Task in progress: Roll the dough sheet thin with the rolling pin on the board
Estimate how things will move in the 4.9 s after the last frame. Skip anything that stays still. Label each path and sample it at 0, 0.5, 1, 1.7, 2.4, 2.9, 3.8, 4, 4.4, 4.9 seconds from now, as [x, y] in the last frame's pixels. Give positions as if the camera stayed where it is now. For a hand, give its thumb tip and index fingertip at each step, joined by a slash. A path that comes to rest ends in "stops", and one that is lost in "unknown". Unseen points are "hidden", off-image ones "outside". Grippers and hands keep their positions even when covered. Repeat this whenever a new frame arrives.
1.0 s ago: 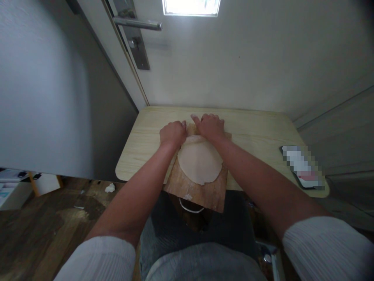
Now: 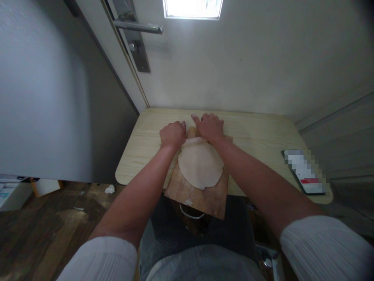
wooden rolling pin: [193, 140] [194, 142] [197, 144] [201, 161] [207, 178] [207, 168] [206, 152] [205, 150] [203, 148] [202, 145]
left hand: [185, 122]/[179, 129] [186, 127]/[181, 133] [187, 138]/[183, 136] [197, 167]/[192, 152] [202, 189]/[203, 179] [211, 179]/[206, 161] [205, 152]/[201, 142] [204, 149]/[200, 140] [201, 143]/[197, 137] [198, 134]/[191, 135]
right hand: [194, 115]/[203, 121] [195, 119]/[205, 123] [201, 131]/[206, 126] [211, 157]/[218, 144] [224, 176]/[226, 168] [220, 158]/[222, 147] [215, 138]/[216, 136] [215, 136]/[217, 136] [213, 132]/[215, 131] [211, 130]/[212, 130]

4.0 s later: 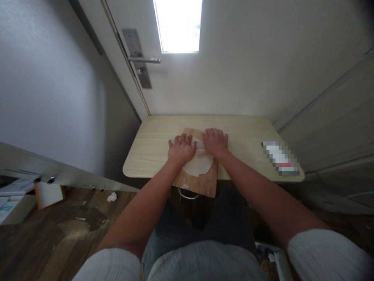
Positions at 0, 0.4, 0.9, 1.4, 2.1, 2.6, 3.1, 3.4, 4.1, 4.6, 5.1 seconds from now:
wooden rolling pin: [198, 145] [196, 143] [195, 141] [195, 141] [195, 142] [194, 141] [193, 139] [193, 139] [193, 141] [196, 145] [196, 153]
left hand: [195, 143]/[193, 137] [193, 139]/[190, 135] [190, 132]/[186, 134] [192, 132]/[187, 134] [190, 134]/[188, 131] [190, 130]/[186, 128] [189, 125]/[185, 126] [188, 125]/[186, 125] [191, 129]/[189, 126] [194, 138]/[191, 130] [199, 151]/[195, 143]
right hand: [204, 133]/[206, 134] [203, 130]/[205, 130] [200, 128]/[203, 130] [198, 128]/[204, 132] [199, 128]/[204, 132] [197, 124]/[204, 130] [194, 120]/[202, 129] [194, 119]/[201, 128] [200, 126]/[203, 125] [204, 137]/[206, 129] [208, 150]/[212, 141]

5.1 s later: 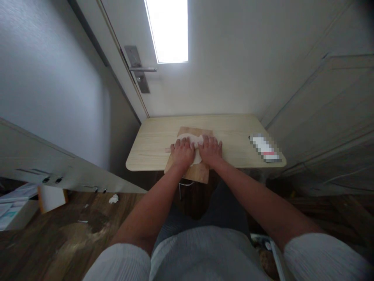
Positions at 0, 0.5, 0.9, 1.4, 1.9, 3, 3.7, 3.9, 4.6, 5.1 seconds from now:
wooden rolling pin: [191, 147] [193, 157] [195, 157] [203, 159] [204, 164] [208, 162] [209, 159] [210, 159] [206, 160] [202, 164]
left hand: [193, 144]/[189, 138] [197, 165]/[194, 154] [191, 162]/[187, 156] [195, 163]/[194, 157] [199, 148]/[197, 142] [205, 141]/[203, 138] [206, 137]/[204, 135] [208, 135]/[205, 133] [203, 136]/[202, 134] [200, 147]/[200, 140]
right hand: [200, 143]/[204, 136] [206, 161]/[209, 150] [209, 161]/[211, 155] [218, 165]/[218, 162] [219, 176]/[220, 176] [217, 171]/[221, 174] [214, 169]/[221, 173] [215, 168]/[221, 171] [212, 169]/[219, 174] [208, 175]/[216, 181]

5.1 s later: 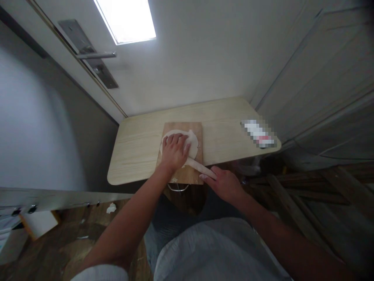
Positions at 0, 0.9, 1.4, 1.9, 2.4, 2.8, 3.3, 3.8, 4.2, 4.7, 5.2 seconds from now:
wooden rolling pin: [195, 165] [199, 160] [201, 157] [203, 156] [204, 154] [205, 152] [206, 151] [194, 159] [197, 156] [200, 153] [201, 149]
left hand: [190, 146]/[189, 138] [199, 138]/[198, 132] [201, 133]/[201, 128] [204, 129]/[202, 126] [205, 125]/[202, 126] [206, 122]/[204, 121] [205, 119]/[203, 119] [189, 143]/[188, 134] [193, 137]/[192, 131] [196, 133]/[195, 128] [198, 127]/[195, 127]
right hand: [203, 176]/[212, 180] [207, 170]/[214, 177] [208, 168]/[216, 175] [210, 164]/[218, 174] [212, 161]/[222, 171] [214, 160]/[222, 170] [215, 158]/[223, 167] [204, 166]/[212, 174] [206, 164]/[215, 168] [209, 159]/[218, 163] [211, 154]/[217, 157]

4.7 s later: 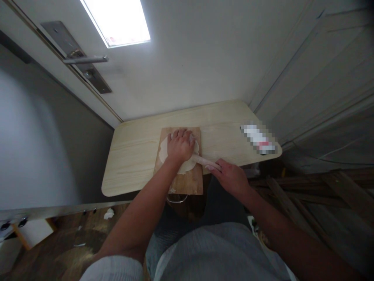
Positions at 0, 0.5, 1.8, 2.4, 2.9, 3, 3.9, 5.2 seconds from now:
wooden rolling pin: [199, 160] [200, 156] [202, 152] [192, 158] [195, 155] [195, 154] [197, 148] [198, 143]
left hand: [195, 139]/[193, 133] [196, 134]/[193, 133] [196, 126]/[193, 129] [184, 149]/[180, 142] [185, 145]/[184, 138] [186, 143]/[185, 137] [190, 133]/[188, 131] [191, 128]/[187, 129]
right hand: [209, 167]/[217, 170] [210, 162]/[216, 164] [212, 155]/[217, 161] [205, 163]/[210, 166] [206, 158]/[212, 159] [206, 156]/[212, 157] [211, 141]/[213, 147] [212, 135]/[213, 141]

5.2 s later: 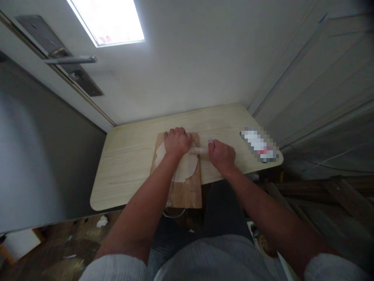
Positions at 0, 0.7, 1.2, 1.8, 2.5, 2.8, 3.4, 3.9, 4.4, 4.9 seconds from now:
wooden rolling pin: [196, 150] [197, 147] [197, 145] [197, 144] [198, 144] [197, 144] [196, 150] [197, 159] [195, 167] [194, 173]
left hand: [189, 134]/[185, 135] [189, 128]/[185, 132] [188, 126]/[185, 130] [188, 124]/[185, 129] [188, 126]/[186, 128] [188, 127]/[186, 127] [188, 137]/[185, 130] [190, 152]/[184, 142] [189, 169]/[182, 153] [185, 180]/[183, 166]
right hand: [211, 141]/[212, 147] [212, 136]/[213, 143] [212, 133]/[214, 139] [212, 131]/[213, 136] [211, 132]/[213, 137] [211, 134]/[213, 139] [210, 144]/[212, 149] [210, 161]/[210, 155] [209, 174]/[211, 161] [209, 178]/[210, 167]

